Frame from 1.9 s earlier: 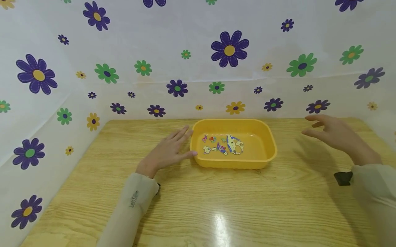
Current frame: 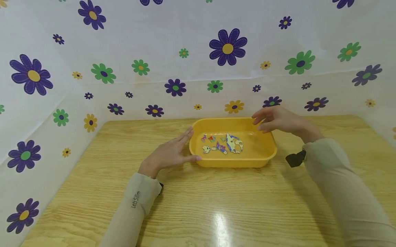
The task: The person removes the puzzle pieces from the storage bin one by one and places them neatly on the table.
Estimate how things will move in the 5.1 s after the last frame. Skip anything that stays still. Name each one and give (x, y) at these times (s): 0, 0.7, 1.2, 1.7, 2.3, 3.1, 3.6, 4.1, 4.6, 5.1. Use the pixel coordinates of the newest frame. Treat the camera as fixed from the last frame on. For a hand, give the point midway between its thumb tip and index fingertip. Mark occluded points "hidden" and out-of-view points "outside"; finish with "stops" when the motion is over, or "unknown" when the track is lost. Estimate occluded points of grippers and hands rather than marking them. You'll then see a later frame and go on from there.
small cream puzzle piece: (239, 144) (239, 144) (239, 144) (239, 144) (240, 144) (239, 143) (248, 131) (263, 121) (282, 122) (291, 125)
right hand: (254, 123) (242, 136) (244, 139) (242, 142) (240, 146) (238, 145) (246, 133) (260, 126) (278, 125) (287, 127)

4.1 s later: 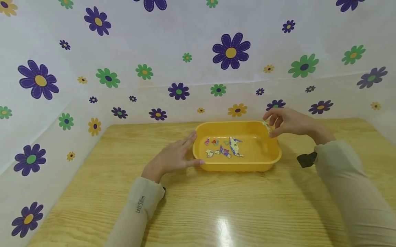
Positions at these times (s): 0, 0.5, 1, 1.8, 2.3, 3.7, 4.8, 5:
small cream puzzle piece: (267, 125) (286, 125) (295, 129) (287, 136) (283, 135) stops
right hand: (264, 129) (282, 128) (291, 130) (287, 139) (283, 138) (255, 126) (238, 136) (233, 138)

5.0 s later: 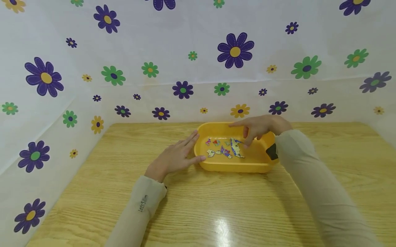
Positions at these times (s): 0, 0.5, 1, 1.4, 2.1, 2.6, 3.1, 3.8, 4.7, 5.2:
large white and blue puzzle piece: (236, 148) (236, 148) (236, 148) (236, 148) (237, 147) (238, 147) (236, 141) (238, 133) (259, 124) (269, 123)
right hand: (236, 136) (237, 144) (237, 144) (238, 146) (237, 147) (238, 148) (236, 141) (237, 133) (257, 124) (266, 124)

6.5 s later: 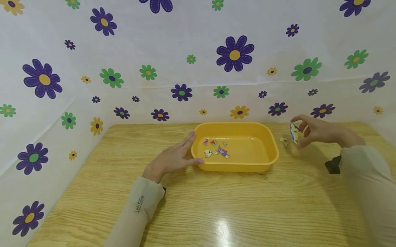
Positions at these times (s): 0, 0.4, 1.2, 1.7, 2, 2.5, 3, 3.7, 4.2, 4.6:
large white and blue puzzle piece: (295, 133) (299, 136) (298, 140) stops
right hand: (292, 133) (297, 136) (297, 141) (297, 136) (292, 126) (278, 120) (261, 117) (248, 121) (237, 127) (229, 133)

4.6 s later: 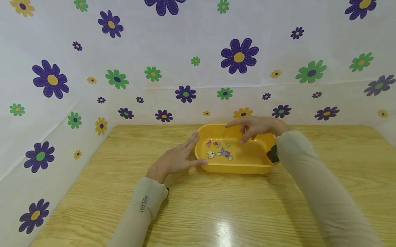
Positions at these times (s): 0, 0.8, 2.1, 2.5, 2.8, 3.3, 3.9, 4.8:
tiny green puzzle piece: (228, 145) (228, 145) (228, 145) (229, 144) (228, 144) (228, 145) (227, 140) (240, 118)
right hand: (233, 134) (228, 143) (228, 144) (228, 144) (229, 145) (228, 145) (227, 140) (240, 120)

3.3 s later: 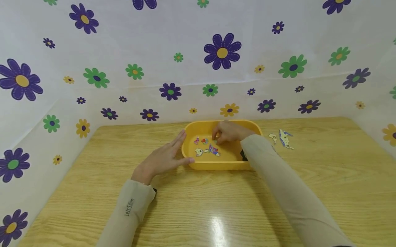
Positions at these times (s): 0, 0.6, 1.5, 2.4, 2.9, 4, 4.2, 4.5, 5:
tiny green puzzle piece: (215, 141) (214, 137) (226, 114) (249, 118) (259, 120) (285, 128) (291, 130) (296, 136) (298, 141)
right hand: (216, 142) (215, 137) (226, 116) (248, 118) (258, 121) (283, 127) (288, 129) (294, 135) (297, 139)

